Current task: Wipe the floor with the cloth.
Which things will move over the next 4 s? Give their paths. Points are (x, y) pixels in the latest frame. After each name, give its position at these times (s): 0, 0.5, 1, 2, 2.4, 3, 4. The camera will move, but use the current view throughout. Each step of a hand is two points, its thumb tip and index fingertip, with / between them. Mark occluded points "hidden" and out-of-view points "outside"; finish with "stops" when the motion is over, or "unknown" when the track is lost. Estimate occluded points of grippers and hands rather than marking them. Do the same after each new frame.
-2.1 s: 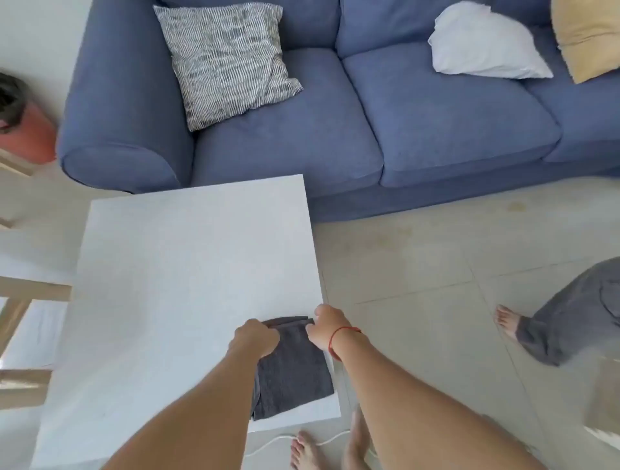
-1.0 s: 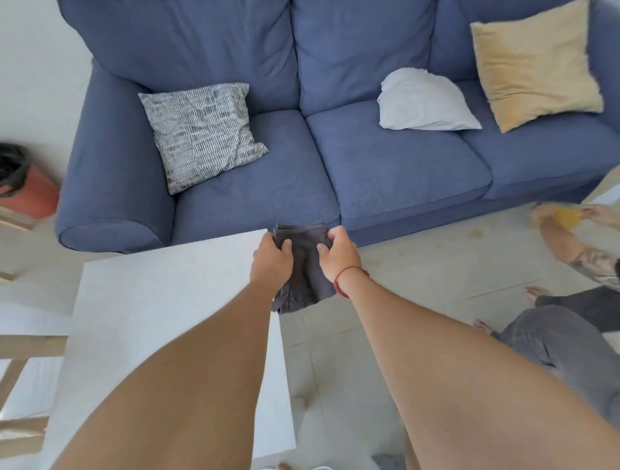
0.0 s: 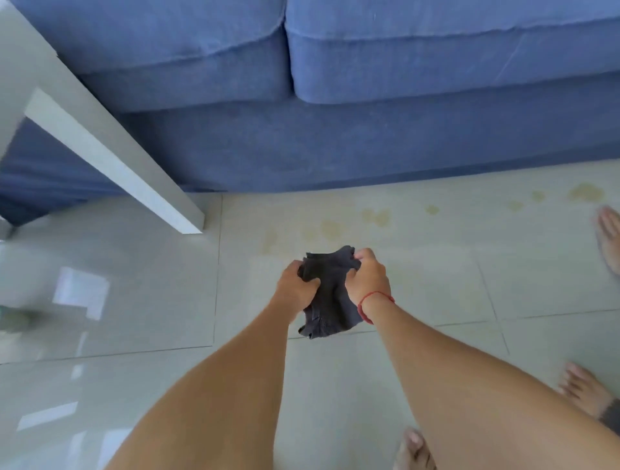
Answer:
dark gray folded cloth: (329, 293) (336, 295) (334, 285) (310, 247) (326, 251) (308, 259) (312, 250)
left hand: (315, 282)/(312, 272) (267, 274)/(250, 264) (254, 276)/(230, 266) (237, 254)/(227, 237) (237, 254)/(227, 237) (234, 253)/(223, 237) (219, 262)/(210, 246)
right hand: (356, 269)/(354, 257) (308, 292)/(322, 265) (309, 280)/(320, 259) (286, 247)/(294, 226) (306, 250)/(310, 229) (288, 264)/(288, 243) (293, 252)/(294, 231)

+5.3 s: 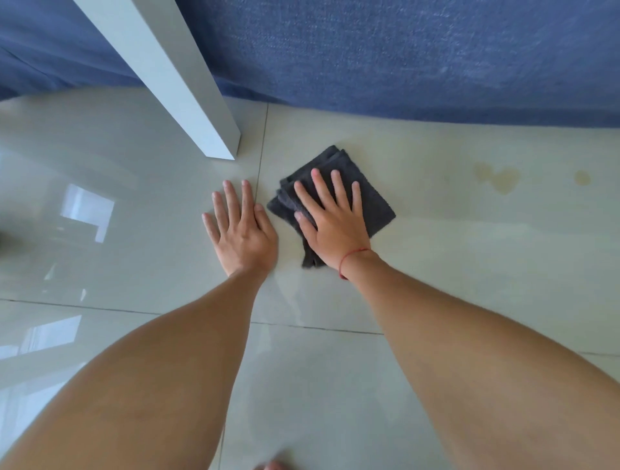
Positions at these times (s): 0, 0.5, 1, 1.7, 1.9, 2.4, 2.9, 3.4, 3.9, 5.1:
dark gray folded cloth: (331, 205) (407, 194) (446, 229) (420, 200) (439, 223) (509, 218) (461, 206) (504, 188) (471, 212) (555, 230)
left hand: (255, 208)/(242, 181) (257, 207)/(243, 179) (337, 180)/(327, 154) (337, 181)/(329, 154) (341, 175)/(331, 150) (387, 170)/(374, 143) (388, 170)/(375, 143) (387, 170)/(376, 143) (386, 170)/(377, 143) (451, 171)/(441, 144)
right hand: (301, 216)/(301, 190) (370, 188)/(384, 160) (420, 228)/(423, 198) (387, 201)/(394, 172) (410, 224)/(412, 195) (481, 202)/(504, 177) (433, 198)/(447, 169) (479, 168)/(505, 148) (442, 208)/(447, 180) (543, 208)/(574, 194)

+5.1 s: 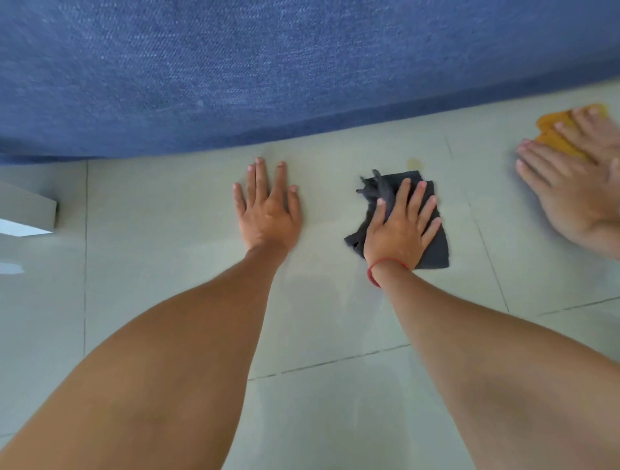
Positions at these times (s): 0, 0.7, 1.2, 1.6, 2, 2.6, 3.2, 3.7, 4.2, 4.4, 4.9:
dark gray folded cloth: (402, 220) (360, 203) (400, 188) (328, 205) (344, 238) (279, 205) (315, 230) (230, 217) (275, 213) (233, 207) (249, 243)
left hand: (289, 187)/(277, 162) (290, 188)/(279, 161) (288, 186)/(278, 159) (233, 194)/(224, 167) (223, 206)/(212, 179) (183, 212)/(168, 186) (142, 234)/(130, 209) (140, 234)/(128, 207) (112, 246)/(96, 218) stops
right hand: (383, 202)/(408, 182) (326, 196)/(337, 170) (370, 173)/(386, 151) (293, 199)/(302, 172) (314, 234)/(318, 207) (241, 201)/(252, 173) (286, 224)/(290, 195) (195, 218)/(203, 189) (241, 207)/(253, 179) (196, 204)/(208, 174) (219, 249)/(218, 219)

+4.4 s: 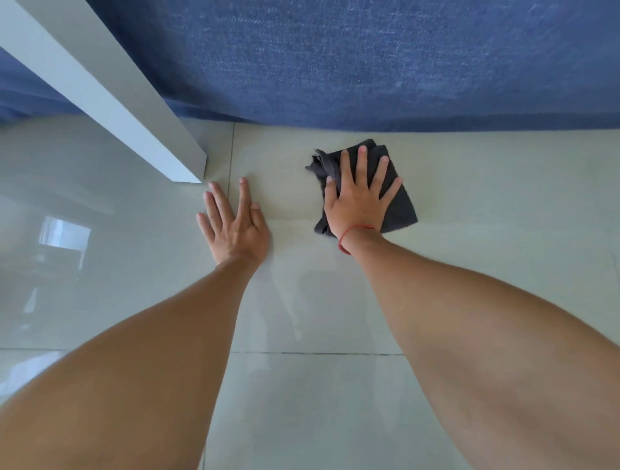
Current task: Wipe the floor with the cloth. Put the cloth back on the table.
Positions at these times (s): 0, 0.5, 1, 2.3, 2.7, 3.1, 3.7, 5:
dark gray folded cloth: (362, 189) (376, 226) (349, 212) (376, 226) (377, 242) (377, 252) (422, 176) hidden
left hand: (251, 204)/(238, 178) (250, 204)/(239, 178) (252, 203)/(240, 177) (370, 218)/(329, 219) (354, 239)/(326, 228) (361, 239)/(338, 239) (406, 128)/(384, 130) unknown
right hand: (331, 180)/(344, 153) (348, 226)/(347, 198) (315, 203)/(338, 178) (399, 221)/(406, 229) (386, 243)/(402, 243) (398, 248)/(390, 238) (472, 137)/(463, 127) unknown

